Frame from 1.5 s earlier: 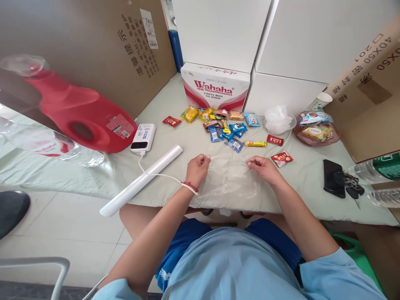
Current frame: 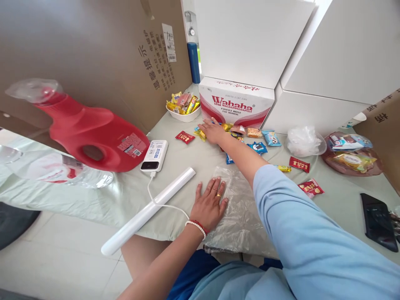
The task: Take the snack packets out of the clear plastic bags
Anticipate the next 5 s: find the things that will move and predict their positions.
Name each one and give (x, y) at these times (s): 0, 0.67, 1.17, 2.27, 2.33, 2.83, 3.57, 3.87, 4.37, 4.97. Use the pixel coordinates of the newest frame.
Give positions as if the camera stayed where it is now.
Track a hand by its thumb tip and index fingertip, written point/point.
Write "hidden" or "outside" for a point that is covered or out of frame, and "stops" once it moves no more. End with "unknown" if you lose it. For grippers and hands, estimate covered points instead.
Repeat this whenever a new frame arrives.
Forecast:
yellow snack packet: (202, 133) (250, 176) (238, 206) stops
light blue snack packet: hidden (225, 130) hidden (243, 201) (241, 203) (241, 205) (246, 202) (247, 200) (243, 202) (243, 204)
right hand: (208, 131)/(200, 125) (244, 186)/(240, 168) unknown

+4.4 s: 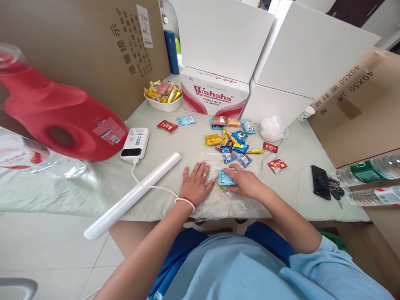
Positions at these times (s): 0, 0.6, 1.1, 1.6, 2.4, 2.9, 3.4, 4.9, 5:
clear plastic sheet: (225, 200) (225, 200) (229, 194) (230, 190) (227, 174) (225, 173) (235, 173) (217, 179) (218, 180)
left hand: (214, 179)/(211, 165) (205, 179)/(207, 167) (203, 204)/(199, 209) (198, 203)/(205, 196) (202, 184)/(202, 186) (194, 170)/(194, 167) (227, 179)/(232, 178) (210, 179)/(207, 183) (209, 176)/(206, 182)
right hand: (231, 189)/(223, 170) (233, 189)/(225, 180) (256, 210)/(254, 211) (257, 176)/(257, 178) (252, 170)/(254, 172) (251, 171)/(253, 174) (231, 157)/(230, 150) (231, 185)/(221, 180) (229, 189)/(221, 185)

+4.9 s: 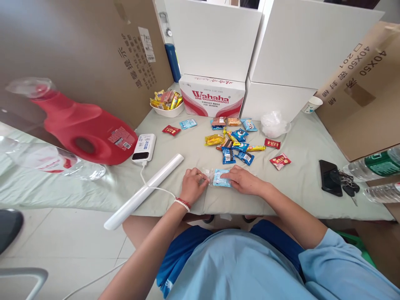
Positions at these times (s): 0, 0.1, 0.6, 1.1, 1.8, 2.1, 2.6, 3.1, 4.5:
clear plastic sheet: (217, 178) (219, 179) (218, 178) (231, 179) (222, 173) (222, 175) (223, 174) (236, 172) (255, 161)
yellow snack packet: hidden hidden hidden (239, 180) hidden hidden hidden (235, 172) (255, 160)
white plastic bowl: (167, 107) (167, 107) (167, 107) (167, 107) (167, 107) (167, 107) (167, 107) (167, 107) (177, 128)
bunch of assorted snack packets: (166, 100) (166, 100) (166, 100) (166, 100) (166, 100) (166, 100) (166, 100) (166, 100) (175, 120)
left hand: (209, 177)/(208, 181) (210, 175)/(207, 181) (210, 175)/(211, 176) (227, 189)/(230, 178) (227, 191)/(232, 180) (217, 180)/(225, 174) (225, 174)/(221, 170) (240, 203)/(245, 202) (190, 136)/(191, 136)
right hand: (230, 182)/(220, 178) (228, 186)/(220, 183) (227, 187)/(221, 185) (247, 183)/(246, 187) (230, 171)/(229, 173) (229, 173)/(226, 175) (229, 172)/(228, 174) (241, 173)/(243, 172) (258, 163)/(260, 160)

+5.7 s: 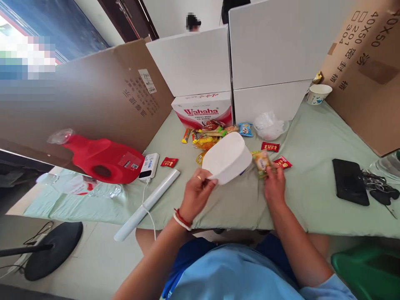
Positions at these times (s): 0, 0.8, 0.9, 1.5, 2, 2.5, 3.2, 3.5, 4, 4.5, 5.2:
clear plastic sheet: hidden (242, 195) (243, 195) (316, 137) (306, 120) (311, 121) stops
yellow snack packet: hidden (242, 195) (243, 194) (316, 137) (306, 120) (311, 121) stops
white plastic bowl: (227, 158) (248, 197) (248, 196) (318, 133) (312, 121) (316, 121) stops
clear plastic sheet: hidden hidden hidden hidden hidden (273, 116) (234, 204) (229, 199) (222, 212) (238, 213) (243, 206)
left hand: (216, 179)/(214, 183) (223, 217)/(225, 204) (215, 214)/(216, 203) (210, 204)/(211, 200) (209, 203)/(210, 200) (207, 203)/(209, 200) (228, 199)/(228, 199) (211, 198)/(210, 200) (212, 202)/(212, 206) (218, 202)/(217, 207) (209, 201)/(207, 201)

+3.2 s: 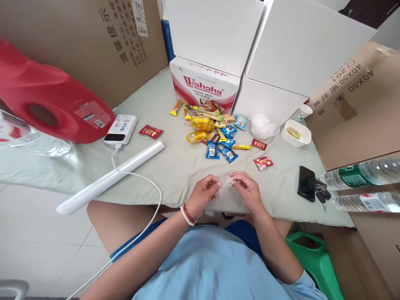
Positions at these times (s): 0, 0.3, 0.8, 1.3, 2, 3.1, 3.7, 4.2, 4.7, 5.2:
clear plastic sheet: (226, 187) (220, 182) (213, 194) (227, 196) (231, 190) (208, 184) (212, 190) (217, 185) (218, 184) (212, 186)
left hand: (222, 181)/(218, 183) (205, 178)/(200, 181) (207, 182)/(202, 186) (211, 183)/(206, 188) (200, 181)/(196, 181) (167, 198)/(165, 197) (191, 169)/(191, 171) (195, 169)/(195, 166) (199, 176)/(198, 162) (197, 183)/(194, 165)
right hand: (233, 180)/(232, 179) (248, 184)/(248, 183) (219, 188)/(221, 189) (240, 178)/(242, 184) (265, 176)/(267, 178) (246, 206)/(241, 204) (237, 170)/(236, 170) (246, 178)/(246, 181) (247, 171)/(248, 164) (235, 211)/(227, 209)

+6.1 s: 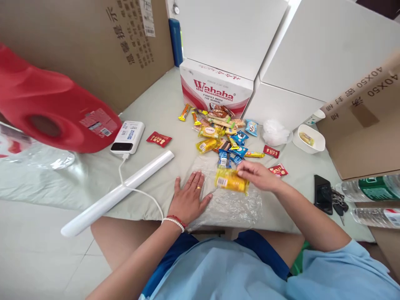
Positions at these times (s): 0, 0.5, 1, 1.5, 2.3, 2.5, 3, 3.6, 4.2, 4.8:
yellow snack packet: (232, 181) (224, 186) stops
light blue snack packet: hidden hidden hidden hidden hidden (218, 125) (223, 125) (234, 129) (228, 188) (228, 189)
light blue and white snack packet: (251, 128) (249, 126) (255, 138) (259, 139) stops
right hand: (236, 173)/(236, 177) (247, 134)/(250, 123) (255, 142)/(252, 134) (235, 133)/(234, 130) (225, 127)/(222, 128) (223, 128)/(218, 123) (226, 131)/(226, 126) (240, 130)/(238, 132) (232, 199)/(225, 176) (234, 198)/(226, 181)

